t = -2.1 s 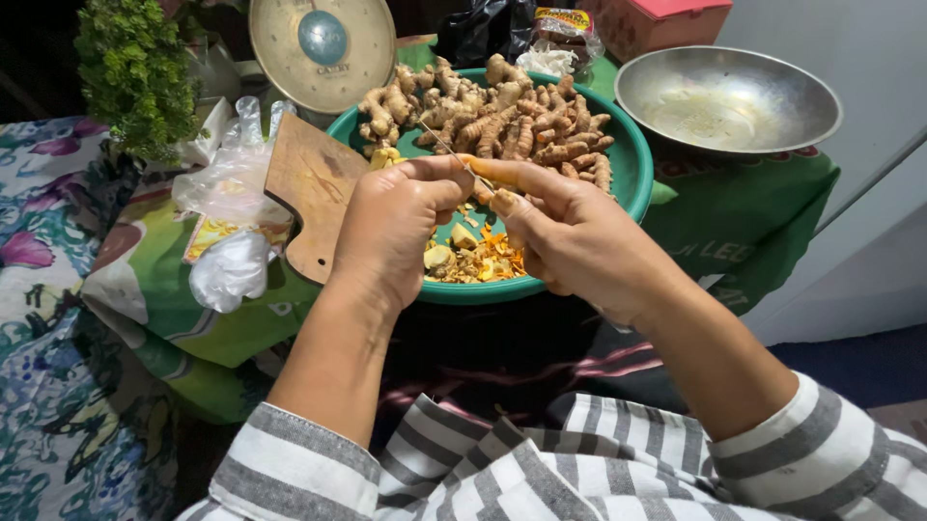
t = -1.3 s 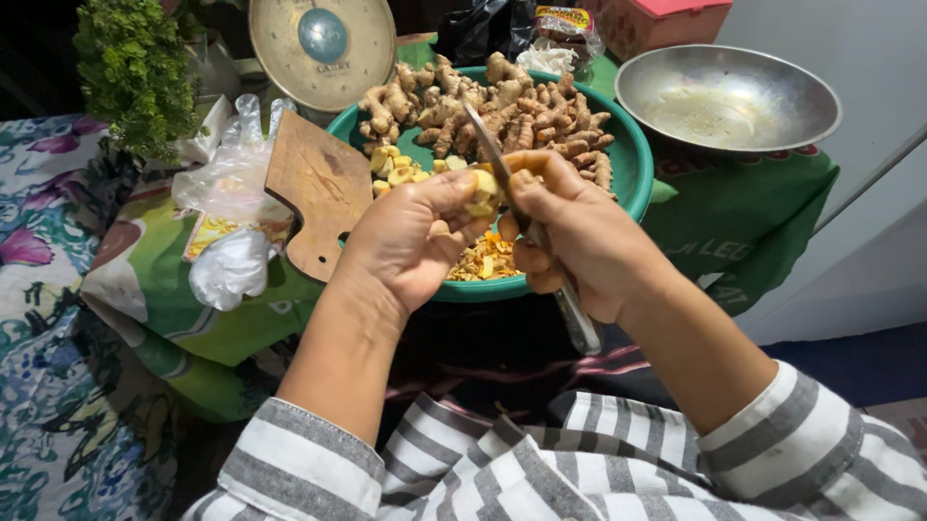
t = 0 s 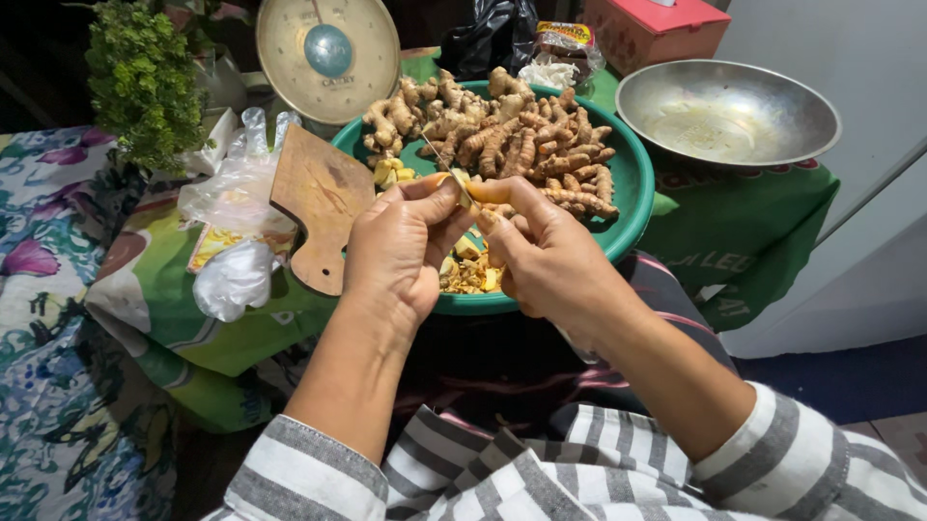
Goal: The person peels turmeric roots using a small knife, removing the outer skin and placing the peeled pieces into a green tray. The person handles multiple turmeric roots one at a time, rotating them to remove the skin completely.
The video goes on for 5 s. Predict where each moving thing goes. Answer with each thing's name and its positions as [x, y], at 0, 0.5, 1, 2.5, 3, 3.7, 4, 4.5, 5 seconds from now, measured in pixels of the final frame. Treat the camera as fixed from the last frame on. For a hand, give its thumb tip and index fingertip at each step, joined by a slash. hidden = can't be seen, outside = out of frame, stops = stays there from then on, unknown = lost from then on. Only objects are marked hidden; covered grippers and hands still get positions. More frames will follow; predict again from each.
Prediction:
small knife: [501, 236] [510, 242] [516, 245] [513, 253] [503, 243] [526, 246] [536, 248] [494, 240] [499, 237]
small pale yellow root piece: [459, 187] [464, 189] [470, 196] [460, 190] [453, 180] [465, 191] [465, 193] [464, 200] [475, 212]
left hand: [445, 184]/[440, 179] [454, 175]/[444, 177] [465, 184]/[459, 183] [452, 195]/[444, 182] [440, 182]/[434, 171] [455, 195]/[449, 187] [456, 198]/[449, 187] [452, 207]/[454, 193] [469, 201]/[473, 199]
right hand: [486, 225]/[466, 199] [497, 224]/[474, 190] [501, 223]/[486, 203] [495, 231]/[480, 192] [488, 230]/[470, 182] [518, 199]/[501, 209] [530, 207]/[517, 217] [492, 238]/[477, 190] [490, 225]/[481, 217]

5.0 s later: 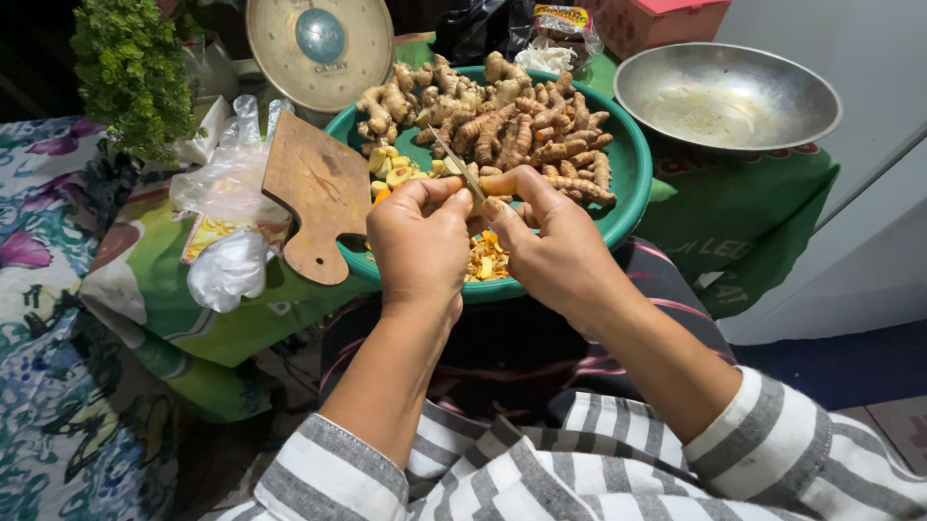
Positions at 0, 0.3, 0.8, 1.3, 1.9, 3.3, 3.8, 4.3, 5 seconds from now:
small knife: [497, 221] [516, 220] [513, 223] [505, 204] [542, 233] [549, 243] [551, 242] [543, 240] [543, 238]
small pale yellow root piece: [472, 197] [485, 194] [466, 177] [472, 180] [463, 197] hidden hidden [385, 153] [387, 159]
small tan-skinned root piece: [436, 254] [436, 254] [436, 254] [436, 254] [436, 254] [436, 254] [436, 254] [436, 254] [449, 216]
left hand: [466, 186]/[470, 183] [481, 194]/[484, 187] [456, 175]/[446, 168] [473, 177]/[458, 172] [443, 184]/[450, 169] [397, 227]/[409, 202] [406, 208]/[411, 192] [404, 196]/[396, 175] [453, 222]/[443, 210]
right hand: [487, 210]/[478, 201] [504, 197]/[485, 189] [506, 202]/[486, 169] [498, 201]/[482, 174] [536, 181]/[518, 197] [544, 206]/[519, 222] [541, 206]/[534, 214] [539, 207]/[531, 217] [533, 209]/[520, 216]

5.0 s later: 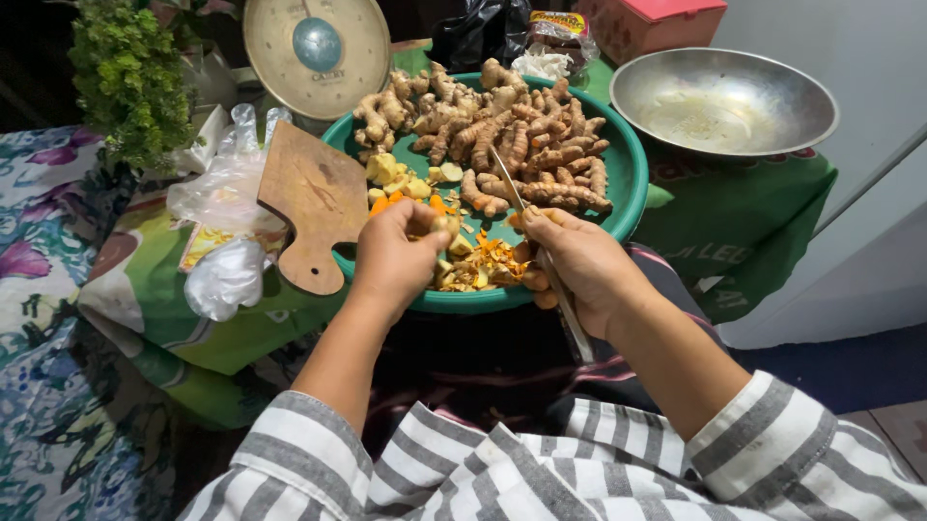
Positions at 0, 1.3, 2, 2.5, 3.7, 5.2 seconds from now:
small knife: [539, 247] [492, 246] [489, 243] [486, 245] [532, 263] [517, 238]
small tan-skinned root piece: [445, 227] [445, 206] [445, 211] [449, 220] [494, 220] [482, 215]
left hand: [449, 232]/[440, 220] [434, 197]/[430, 195] [434, 199]/[441, 195] [438, 214]/[441, 204] [478, 209]/[470, 203] [471, 199]/[465, 197]
right hand: [529, 219]/[515, 226] [486, 239]/[469, 192] [483, 241]/[467, 190] [476, 243]/[472, 215] [518, 217]/[503, 239] [501, 209]/[498, 218]

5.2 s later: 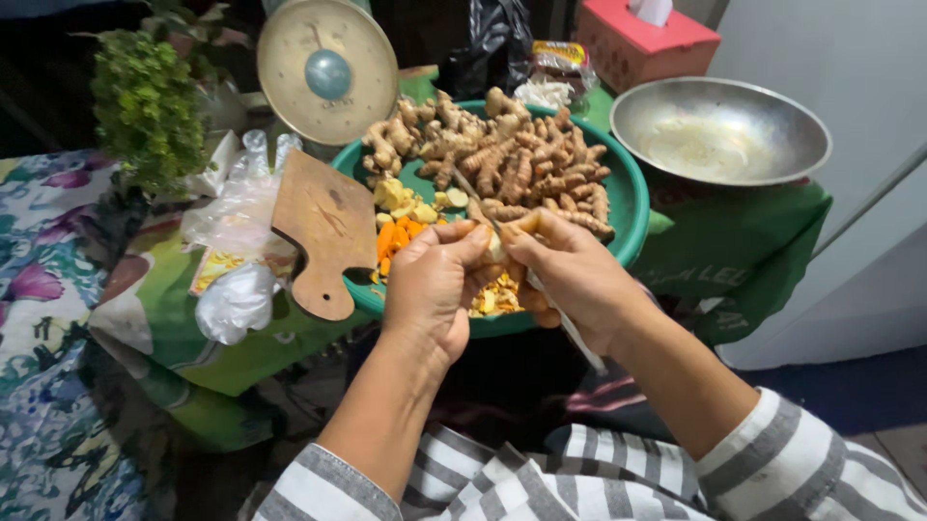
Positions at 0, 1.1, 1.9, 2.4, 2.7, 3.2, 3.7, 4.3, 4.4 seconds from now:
small knife: [526, 266] [510, 235] [527, 221] [516, 226] [514, 227] [536, 240] stops
small tan-skinned root piece: [491, 243] [477, 213] [495, 200] [486, 208] [486, 218] [496, 212] stops
left hand: [480, 228]/[475, 225] [476, 205]/[472, 190] [485, 197]/[483, 182] [475, 206]/[483, 189] [476, 215]/[477, 203] [484, 198]/[486, 194] stops
right hand: [510, 238]/[507, 247] [496, 202]/[487, 213] [532, 225]/[513, 184] [515, 224]/[498, 209] [513, 231]/[499, 217] [531, 223]/[506, 206] stops

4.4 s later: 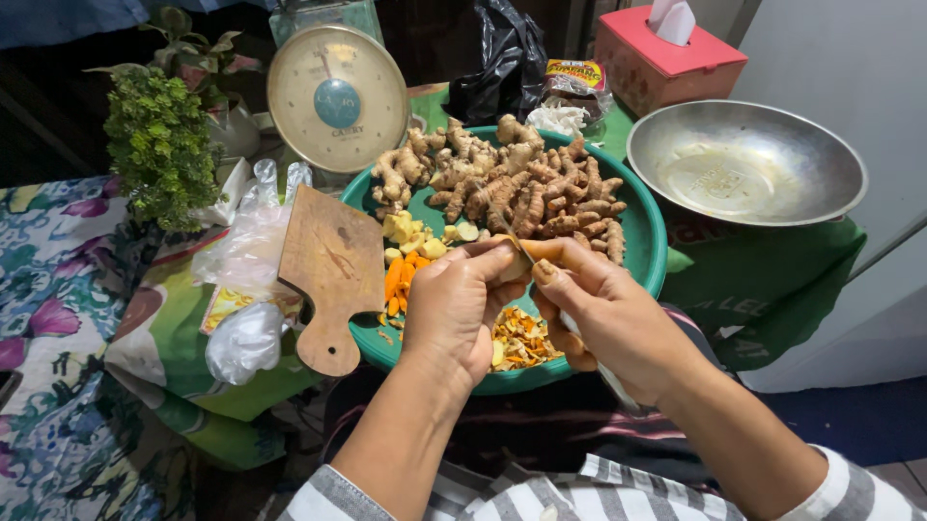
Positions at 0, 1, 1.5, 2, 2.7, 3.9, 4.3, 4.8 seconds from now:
small knife: [552, 294] [542, 299] [538, 299] [527, 285] [537, 297] [554, 315] [550, 314] [533, 314]
small tan-skinned root piece: [513, 262] [496, 249] [496, 250] [498, 263] [504, 268] [486, 256] [480, 260] [480, 263]
left hand: [503, 248]/[505, 240] [485, 248]/[489, 230] [486, 250]/[485, 233] [489, 259]/[489, 243] [495, 257]/[496, 250] [464, 257]/[469, 241] [464, 257]/[469, 242] [476, 264]/[466, 243]
right hand: [545, 275]/[518, 257] [539, 282]/[521, 239] [532, 284]/[512, 243] [518, 283]/[504, 263] [531, 277]/[518, 276] [541, 274]/[529, 286] [533, 277]/[509, 281] [523, 293]/[497, 256]

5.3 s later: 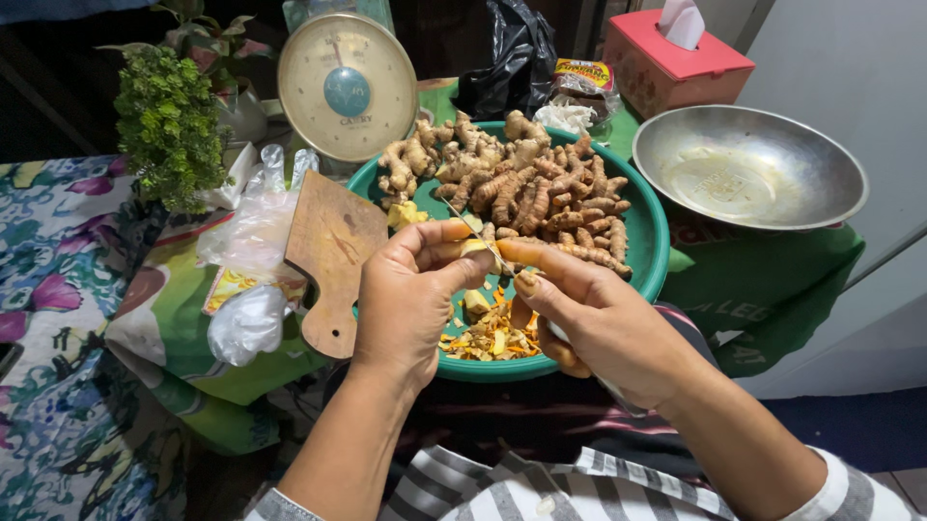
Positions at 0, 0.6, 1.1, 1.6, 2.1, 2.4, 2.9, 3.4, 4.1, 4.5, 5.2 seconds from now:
small knife: [535, 302] [532, 304] [532, 305] [531, 304] [530, 314] [542, 315] [539, 309] [550, 302] [547, 284] [558, 286] [543, 294]
small tan-skinned root piece: [481, 256] [478, 261] [478, 264] [481, 266] [481, 271] [483, 266] [487, 256] [498, 255] [497, 237] [498, 241] [485, 232]
left hand: [482, 259]/[470, 233] [481, 258]/[472, 239] [476, 261]/[466, 242] [477, 261]/[465, 248] [477, 266]/[468, 254] [478, 265]/[467, 248] [480, 258]/[473, 239] [498, 259]/[491, 240] [490, 231]/[481, 220] [493, 238]/[491, 223] [469, 237]/[466, 224]
right hand: [531, 282]/[499, 249] [521, 289]/[493, 256] [521, 289]/[492, 257] [523, 288]/[492, 257] [526, 297]/[497, 266] [530, 299]/[498, 265] [526, 295]/[496, 256] [529, 270]/[520, 263] [544, 265]/[519, 243] [552, 240]/[539, 253] [526, 263]/[506, 240]

